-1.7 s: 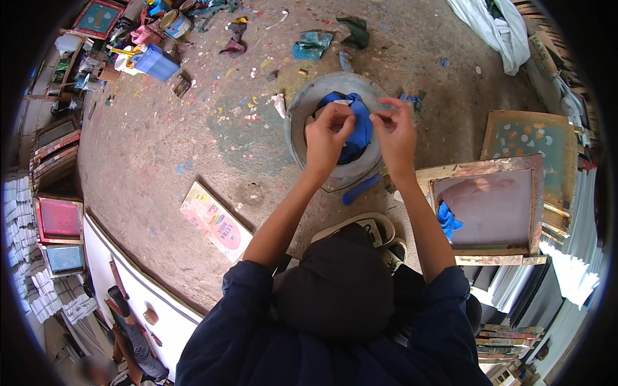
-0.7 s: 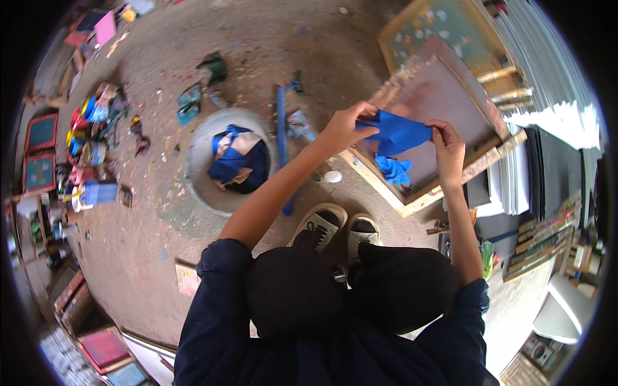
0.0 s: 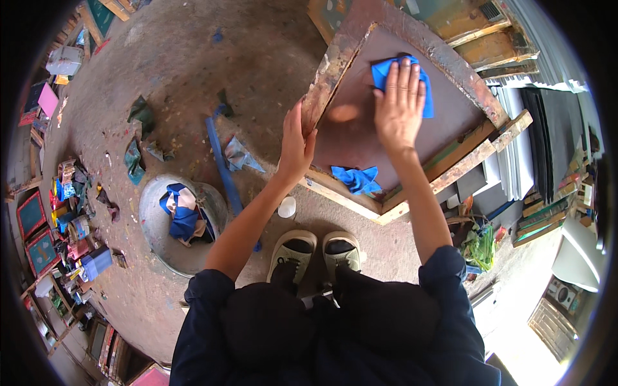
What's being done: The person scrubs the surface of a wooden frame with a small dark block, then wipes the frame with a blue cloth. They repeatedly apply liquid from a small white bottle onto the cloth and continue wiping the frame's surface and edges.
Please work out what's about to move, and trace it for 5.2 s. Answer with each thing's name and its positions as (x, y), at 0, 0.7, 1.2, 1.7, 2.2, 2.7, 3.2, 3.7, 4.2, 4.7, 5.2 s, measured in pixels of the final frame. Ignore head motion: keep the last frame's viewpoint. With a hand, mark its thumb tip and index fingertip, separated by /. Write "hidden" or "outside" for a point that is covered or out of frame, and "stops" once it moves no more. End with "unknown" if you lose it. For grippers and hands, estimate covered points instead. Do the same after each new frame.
blue cloth: (402, 85) (355, 128) (377, 146) (412, 104) (370, 97) (386, 127) (391, 150) (381, 153) (381, 125) (370, 94) (386, 105)
left hand: (314, 131)/(301, 102) (314, 131)/(301, 103) (313, 133)/(295, 107) (312, 134)/(294, 105) (306, 152)/(296, 121) (307, 150)/(302, 127) stops
right hand: (373, 101)/(383, 74) (352, 138)/(339, 115) (382, 155)/(371, 131) (390, 118)/(407, 90) (371, 118)/(359, 96) (381, 148)/(369, 126) (388, 165)/(384, 144) (379, 168)/(374, 147) (390, 144)/(378, 120) (387, 119)/(372, 94) (398, 137)/(383, 110)

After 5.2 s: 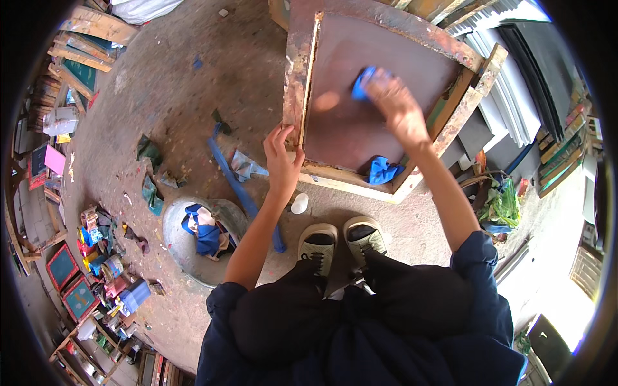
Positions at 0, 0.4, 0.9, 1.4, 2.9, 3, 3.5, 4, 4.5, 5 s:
blue cloth: (368, 84) (367, 142) (359, 172) (328, 205) stops
blue cloth: (382, 171) (382, 171) (376, 171) (370, 170) (324, 187) (329, 182) (335, 180) (335, 184) (378, 182) (392, 119)
small white bottle: (299, 204) (299, 204) (299, 204) hidden (304, 200) (310, 198) (328, 195) (331, 195) (306, 198) (300, 210)
left hand: (298, 148)/(288, 127) (300, 146)/(287, 127) (354, 174)/(346, 168) (326, 200)/(318, 185) (312, 208)/(303, 189) (317, 207)/(308, 189) (333, 205)/(316, 196) (334, 206)/(319, 198) (314, 205)/(310, 189) (302, 208)/(300, 194)
right hand: (386, 111)/(362, 89) (383, 157)/(363, 138) (379, 173)/(369, 161) (371, 174)/(364, 167) (334, 186)/(332, 179) (336, 185)/(336, 178) (344, 186)/(344, 179) (345, 189)/(343, 181) (394, 167)/(391, 165) (397, 113)/(403, 103)

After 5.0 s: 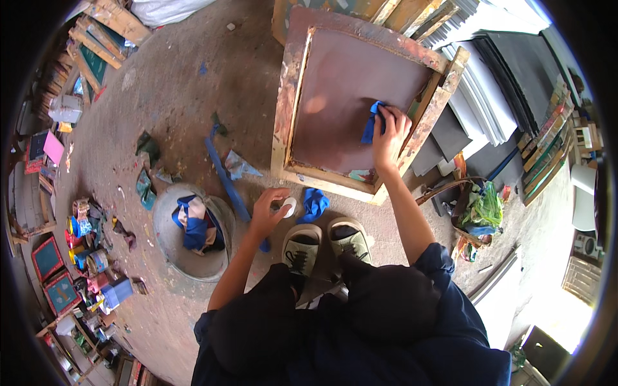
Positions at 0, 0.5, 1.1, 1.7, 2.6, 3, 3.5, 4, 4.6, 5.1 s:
blue cloth: (374, 123) (391, 84) (380, 122) (362, 105) (365, 113) (373, 116) (367, 130) (343, 148) (352, 77) (370, 102)
wooden frame with brown screen: (361, 103) (361, 103) (361, 103) (345, 102) (338, 100) (335, 97) (337, 97) (352, 99) (352, 98) (347, 101)
left hand: (290, 205)/(288, 191) (291, 128)/(273, 105) (298, 100)/(288, 94) (287, 98)/(277, 95) (282, 104)/(271, 97) (278, 105)/(268, 99) (280, 103)/(269, 95) (291, 106)/(268, 85) (289, 108)/(264, 88) (285, 112)/(265, 98)
right hand: (379, 118)/(384, 109) (357, 103)/(382, 81) (361, 132)/(389, 112) (341, 136)/(360, 110) (346, 132)/(369, 109) (350, 134)/(380, 113) (342, 148)/(368, 123) (340, 166)/(343, 137) (335, 102)/(349, 70) (346, 129)/(369, 103)

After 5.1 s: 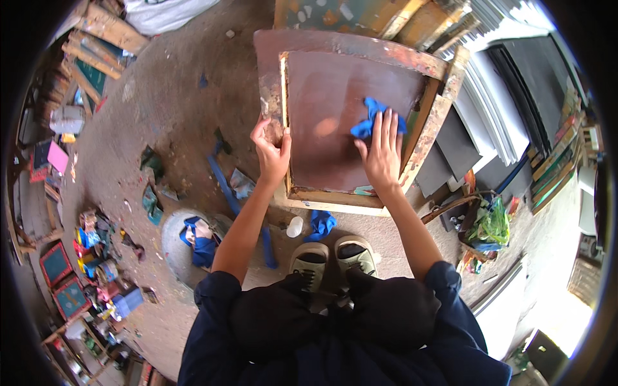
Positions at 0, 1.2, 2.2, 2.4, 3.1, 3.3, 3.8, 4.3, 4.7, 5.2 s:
blue cloth: (377, 120) (365, 129) (367, 166) (367, 171) (372, 145) (371, 145) (377, 158) (370, 176) (387, 86) (383, 79)
wooden frame with brown screen: (352, 121) (344, 119) (343, 118) (345, 118) (347, 123) (351, 122) (354, 123) (345, 127) (350, 123) (356, 103)
left hand: (288, 132)/(265, 120) (284, 131)/(265, 118) (282, 131)/(264, 118) (282, 130)/(263, 117) (286, 130)/(268, 117) (290, 130)/(271, 116) (291, 131)/(274, 116) (286, 138)/(267, 128) (289, 136)/(267, 137) (289, 116)/(265, 120)
right hand: (352, 148)/(375, 121) (337, 156)/(367, 134) (341, 173)/(372, 155) (341, 184)/(368, 163) (380, 158)/(383, 145) (380, 157)/(382, 145) (389, 166)/(387, 161) (384, 178)/(381, 168) (405, 98)/(398, 82) (400, 102)/(394, 85)

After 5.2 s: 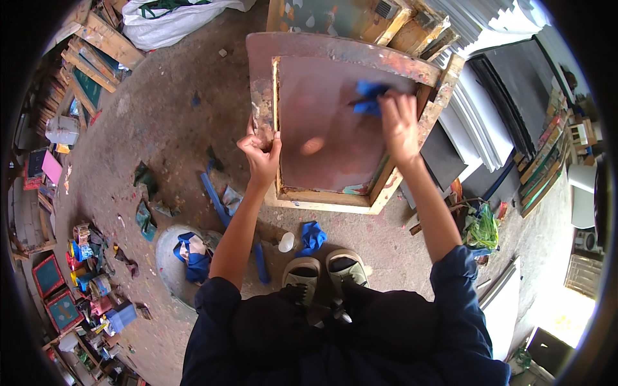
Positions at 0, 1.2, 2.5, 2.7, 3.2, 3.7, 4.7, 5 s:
blue cloth: (371, 97) (356, 171) (362, 166) (363, 147) (363, 132) (367, 132) (338, 107) (330, 178)
left hand: (282, 135)/(259, 139) (283, 143)/(257, 124) (280, 141)/(255, 125) (280, 141)/(255, 125) (282, 141)/(257, 124) (280, 143)/(258, 126) (282, 144)/(272, 134) (286, 143)/(276, 134)
right hand: (388, 119)/(381, 104) (368, 174)/(362, 167) (372, 171)/(370, 161) (373, 163)/(370, 152) (374, 149)/(368, 144) (377, 148)/(371, 140) (353, 124)/(344, 111) (344, 178)/(337, 171)

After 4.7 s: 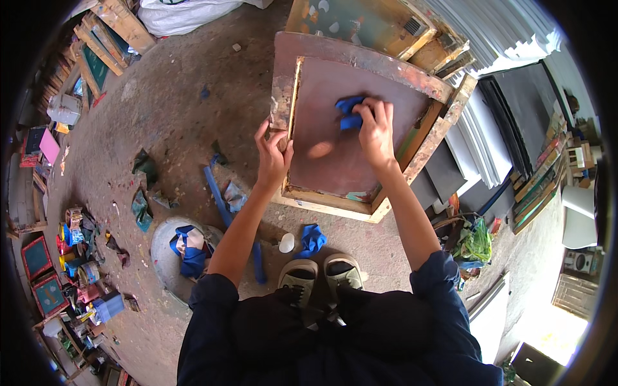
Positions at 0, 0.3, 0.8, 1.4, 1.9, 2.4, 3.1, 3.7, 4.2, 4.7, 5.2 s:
blue cloth: (312, 239) (312, 239) (312, 239) (312, 239) (312, 239) (312, 239) (372, 127) (340, 158) (357, 143) (356, 168) (370, 170)
blue cloth: (350, 112) (333, 181) (332, 167) (352, 190) (350, 193) (338, 232) stops
left hand: (289, 143)/(281, 133) (293, 143)/(285, 133) (291, 143)/(283, 134) (290, 145)/(282, 136) (289, 148)/(283, 137) (280, 178)/(278, 165) (283, 173)/(277, 160) (284, 163)/(269, 136) (286, 163)/(270, 135) (283, 166)/(267, 137) (282, 165)/(263, 137)
right hand: (361, 129)/(353, 116) (346, 182)/(339, 175) (343, 168)/(339, 159) (362, 190)/(359, 184) (361, 196)/(360, 191) (330, 242)/(326, 235) (389, 131)/(391, 113) (335, 169)/(333, 146) (349, 153)/(358, 129) (352, 183)/(355, 164) (364, 172)/(365, 165)

